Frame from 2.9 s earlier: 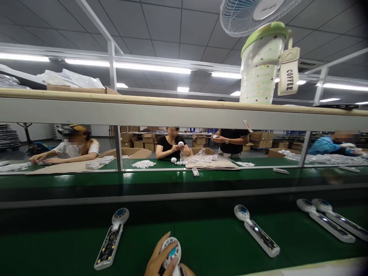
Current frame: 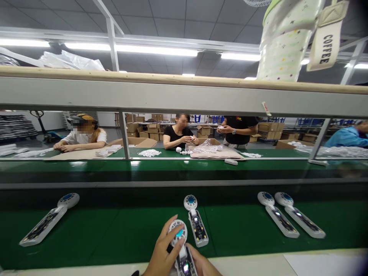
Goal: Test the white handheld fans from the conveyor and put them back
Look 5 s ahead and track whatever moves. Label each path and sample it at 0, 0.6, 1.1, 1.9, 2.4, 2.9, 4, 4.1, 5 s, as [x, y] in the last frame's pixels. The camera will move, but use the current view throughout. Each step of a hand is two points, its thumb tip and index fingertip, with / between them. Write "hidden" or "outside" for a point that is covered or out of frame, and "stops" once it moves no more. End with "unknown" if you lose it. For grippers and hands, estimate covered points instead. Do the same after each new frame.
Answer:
white handheld fan: [182, 251] [183, 249] [182, 246] [200, 214] [71, 223] stops
white handheld fan: [195, 221] [195, 221] [195, 221] [157, 217] [160, 223] [169, 234] [175, 236] stops
white handheld fan: [278, 215] [278, 215] [278, 215] [278, 215] [225, 219] [206, 229] [193, 237] stops
right hand: outside/[176, 240] [187, 251]/[175, 241] unknown

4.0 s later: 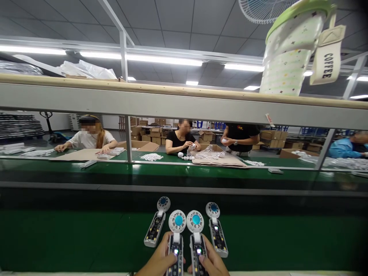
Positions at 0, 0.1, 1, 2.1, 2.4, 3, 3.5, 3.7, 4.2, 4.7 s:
white handheld fan: [176, 245] [176, 245] [176, 244] [177, 245] [178, 248] [179, 252] stops
white handheld fan: [197, 245] [197, 245] [197, 246] [197, 248] [199, 252] [198, 256] stops
left hand: [180, 256]/[179, 235] [181, 256]/[179, 236] [182, 256]/[181, 237] [181, 254]/[183, 234] [183, 255]/[184, 234] [183, 257]/[183, 234] [183, 263]/[183, 234] [183, 263]/[183, 234] [182, 264]/[182, 233] [181, 265]/[182, 234]
right hand: [201, 251]/[200, 235] [201, 252]/[200, 235] [199, 253]/[199, 234] [200, 257]/[193, 235] [200, 257]/[193, 235] [198, 256]/[196, 236] [198, 259]/[197, 236] stops

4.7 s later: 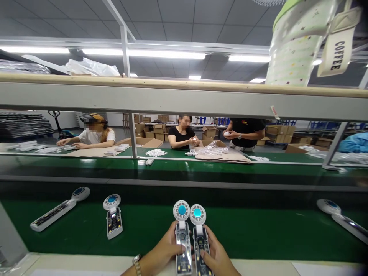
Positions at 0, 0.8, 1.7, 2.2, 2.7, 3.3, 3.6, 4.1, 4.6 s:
white handheld fan: [183, 238] [152, 247] [69, 212] stops
white handheld fan: [201, 240] [216, 235] [201, 223] stops
white handheld fan: [113, 216] [113, 216] hidden hidden hidden [157, 249] [167, 247] stops
white handheld fan: [346, 221] [346, 221] [346, 221] [346, 221] [311, 220] [196, 253] [186, 248] [186, 245] [187, 244]
left hand: [186, 251]/[187, 224] [167, 209]/[175, 223] unknown
right hand: [203, 248]/[201, 225] [221, 212]/[216, 214] [224, 237]/[226, 227] [290, 221]/[289, 225] [265, 207]/[272, 214] [196, 240]/[196, 230] [193, 240]/[197, 228] [194, 242]/[196, 229] [194, 243]/[196, 229]

